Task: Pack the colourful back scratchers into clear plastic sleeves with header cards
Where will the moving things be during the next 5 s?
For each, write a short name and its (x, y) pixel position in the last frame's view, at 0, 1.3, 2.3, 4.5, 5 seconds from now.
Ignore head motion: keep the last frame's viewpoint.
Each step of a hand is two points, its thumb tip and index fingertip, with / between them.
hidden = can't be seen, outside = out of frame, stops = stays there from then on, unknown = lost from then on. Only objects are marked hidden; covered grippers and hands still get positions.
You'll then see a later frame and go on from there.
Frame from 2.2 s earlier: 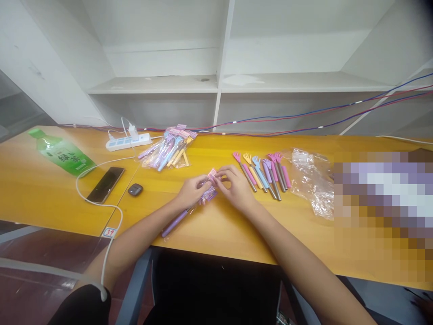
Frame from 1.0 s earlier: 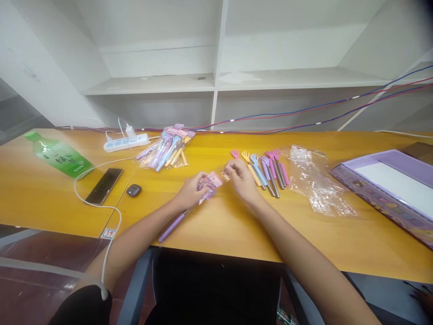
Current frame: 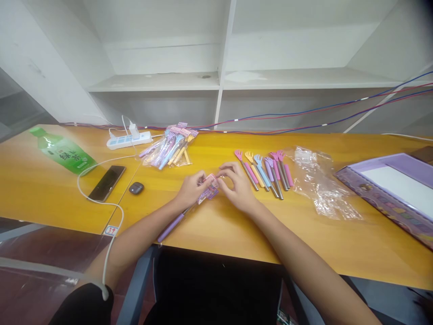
purple back scratcher: (186, 210) (232, 169) (233, 179) (317, 209) (262, 163)
clear plastic sleeve: (189, 208) (239, 159) (243, 178) hidden hidden
pink header card: (212, 179) hidden hidden hidden (204, 187)
purple handle grip: (171, 227) (220, 184) (212, 189) (220, 201) (202, 171)
left hand: (214, 179)/(204, 186) (219, 185)/(213, 177) (216, 194)/(205, 193) (231, 186)/(232, 197) (208, 169)/(209, 164)
right hand: (220, 179)/(216, 178) (231, 165)/(229, 172) (269, 156)/(263, 157) (275, 191)/(280, 207) (251, 161)/(255, 174)

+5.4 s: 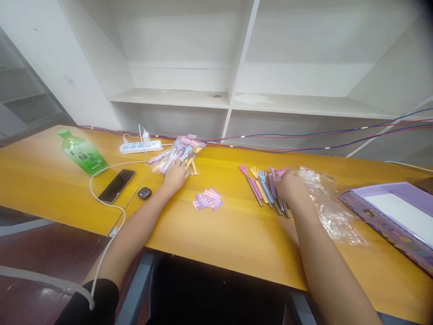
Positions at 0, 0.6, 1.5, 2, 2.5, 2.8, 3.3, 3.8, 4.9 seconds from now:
yellow back scratcher: (187, 161) (188, 161) (204, 215) (203, 219) (196, 216) (196, 216) (189, 211) (194, 205) (248, 176)
clear plastic sleeve: hidden (189, 160) (208, 214) (205, 219) (200, 215) (199, 215) (192, 211) (196, 200) (256, 172)
pink header card: hidden hidden (219, 184) (220, 185) (222, 191) (221, 192) (218, 190) (224, 194) (217, 199)
yellow handle grip: hidden hidden (189, 230) (189, 235) (180, 227) (180, 227) (175, 220) (185, 224) (230, 187)
left hand: (187, 171)/(187, 167) (185, 172)/(184, 167) (221, 193)/(217, 186) (223, 200)/(224, 195) (218, 203)/(225, 195) (216, 203)/(221, 198) (213, 203)/(216, 201) (210, 189)/(210, 188) (220, 194)/(219, 190)
right hand: (271, 174)/(283, 175) (262, 174)/(262, 177) (227, 185)/(230, 197) (223, 191)/(221, 190) (233, 189)/(226, 188) (226, 190)/(223, 192) (223, 186)/(223, 191) (232, 182)/(231, 185) (244, 176)/(242, 179)

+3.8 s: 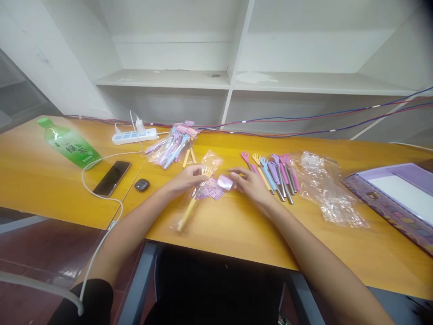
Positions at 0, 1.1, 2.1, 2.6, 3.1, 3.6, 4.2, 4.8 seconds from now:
yellow back scratcher: (195, 196) (252, 163) (253, 164) (251, 166) (250, 171) (242, 167) (244, 169) (302, 243)
clear plastic sleeve: (197, 191) (266, 157) (272, 162) (273, 163) (272, 167) (343, 180) stops
yellow handle grip: (186, 215) (232, 175) (231, 171) (228, 170) (225, 175) (219, 167) (225, 177) (245, 234)
left hand: (211, 178)/(210, 177) (221, 182)/(220, 178) (219, 179)/(217, 173) (217, 175)/(215, 172) (217, 179)/(211, 178) (206, 164)/(200, 169) (218, 186)/(222, 180) (249, 237)/(221, 241)
right hand: (234, 170)/(232, 173) (248, 163)/(245, 166) (248, 163)/(250, 166) (252, 159)/(248, 165) (284, 152)/(282, 156) (335, 148)/(336, 144) (236, 174)/(231, 173) (284, 232)/(304, 275)

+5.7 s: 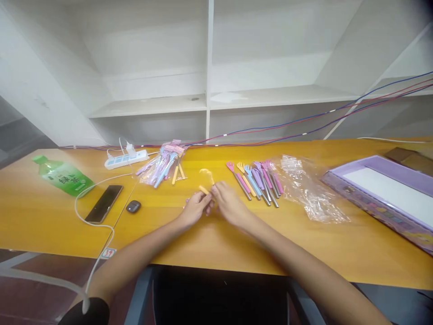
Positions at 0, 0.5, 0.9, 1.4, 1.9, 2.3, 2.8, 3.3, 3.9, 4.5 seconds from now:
yellow back scratcher: (215, 186) (259, 171) (262, 181) (269, 189) stops
yellow back scratcher: (177, 168) (176, 170) (176, 171) (206, 168) (194, 221) (186, 219) (187, 220) (189, 218) (187, 218) (185, 214)
clear plastic sleeve: hidden hidden (175, 170) (210, 166) (198, 216) (189, 218) (189, 220) (192, 217) (188, 217) (188, 208)
pink header card: hidden hidden hidden (229, 151) (220, 182) (212, 185) (215, 190) (221, 193) stops
yellow handle grip: (204, 191) (180, 171) hidden hidden hidden hidden hidden hidden hidden hidden
yellow handle grip: hidden hidden hidden (196, 176) (182, 238) (172, 234) (173, 235) (173, 235) (173, 234) (177, 235)
left hand: (213, 195)/(213, 201) (183, 182)/(186, 175) (174, 183)/(175, 174) (189, 185)/(192, 177) (210, 192)/(212, 196) (211, 195)/(212, 193) (214, 198)/(218, 192) (215, 201)/(219, 194) (213, 199)/(218, 190) (200, 181)/(203, 185)
right hand: (214, 187)/(214, 198) (252, 174)/(255, 168) (251, 172)/(252, 169) (230, 174)/(229, 172) (198, 211)/(199, 216) (217, 191)/(220, 193) (217, 190)/(217, 191) (230, 184)/(231, 183) (222, 189)/(221, 190) (224, 183)/(225, 185)

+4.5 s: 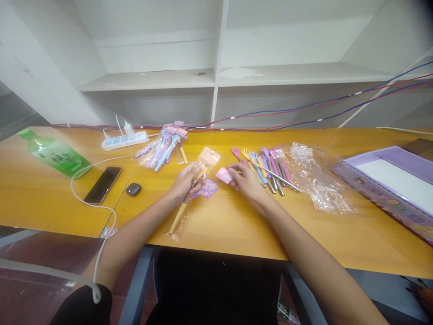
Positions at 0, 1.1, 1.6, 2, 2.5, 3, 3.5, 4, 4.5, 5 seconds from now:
yellow back scratcher: (187, 199) (240, 167) (244, 169) (256, 187) (244, 165) (239, 161) (233, 173) (299, 252) (392, 209) (242, 194)
clear plastic sleeve: (191, 192) (252, 159) (294, 147) (307, 164) (317, 179) (321, 177) stops
pink header card: (224, 175) hidden hidden (214, 178) stops
yellow handle grip: (178, 218) (215, 179) (220, 176) (228, 190) (222, 177) (219, 174) (214, 180) (232, 239) (183, 235) (220, 172)
left hand: (203, 165)/(206, 169) (212, 184)/(212, 185) (211, 186)/(212, 178) (217, 195)/(209, 195) (212, 186)/(209, 190) (212, 184)/(212, 185) (213, 186)/(212, 183) (233, 245)/(216, 248) (192, 220)/(186, 242) (224, 169)/(226, 178)
right hand: (228, 168)/(229, 170) (291, 142)/(278, 154) (328, 128)/(311, 146) unknown

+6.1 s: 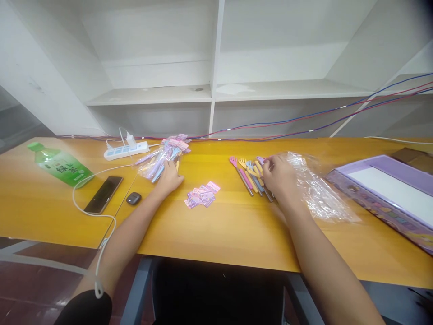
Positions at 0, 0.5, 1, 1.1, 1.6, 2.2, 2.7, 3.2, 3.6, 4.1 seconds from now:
yellow back scratcher: (271, 183) hidden hidden hidden (279, 197) stops
yellow back scratcher: hidden (170, 158) (214, 175) (209, 190) (189, 226) (193, 223) (189, 223) (191, 223) (193, 212) (221, 187)
clear plastic sleeve: hidden (172, 156) (216, 175) (210, 190) (186, 225) (191, 222) (188, 222) (189, 222) (193, 208) (227, 174)
pink header card: hidden hidden hidden hidden (218, 193) (213, 186) (215, 189) (214, 191) (214, 188) hidden
left hand: (179, 176)/(176, 166) (171, 164)/(170, 159) (195, 184)/(200, 179) (202, 194)/(209, 190) (218, 204)/(221, 200) (211, 198)/(214, 194) (212, 200)/(215, 194) (210, 201)/(215, 197) (199, 175)/(199, 175) (217, 192)/(215, 188)
right hand: (267, 162)/(264, 165) (256, 166)/(255, 171) (244, 167)/(240, 163) (239, 173)/(238, 175) (219, 193)/(222, 186) (215, 190)/(216, 190) (224, 185)/(225, 185) (218, 190)/(218, 192) (227, 177)/(225, 179) (217, 190)/(215, 189)

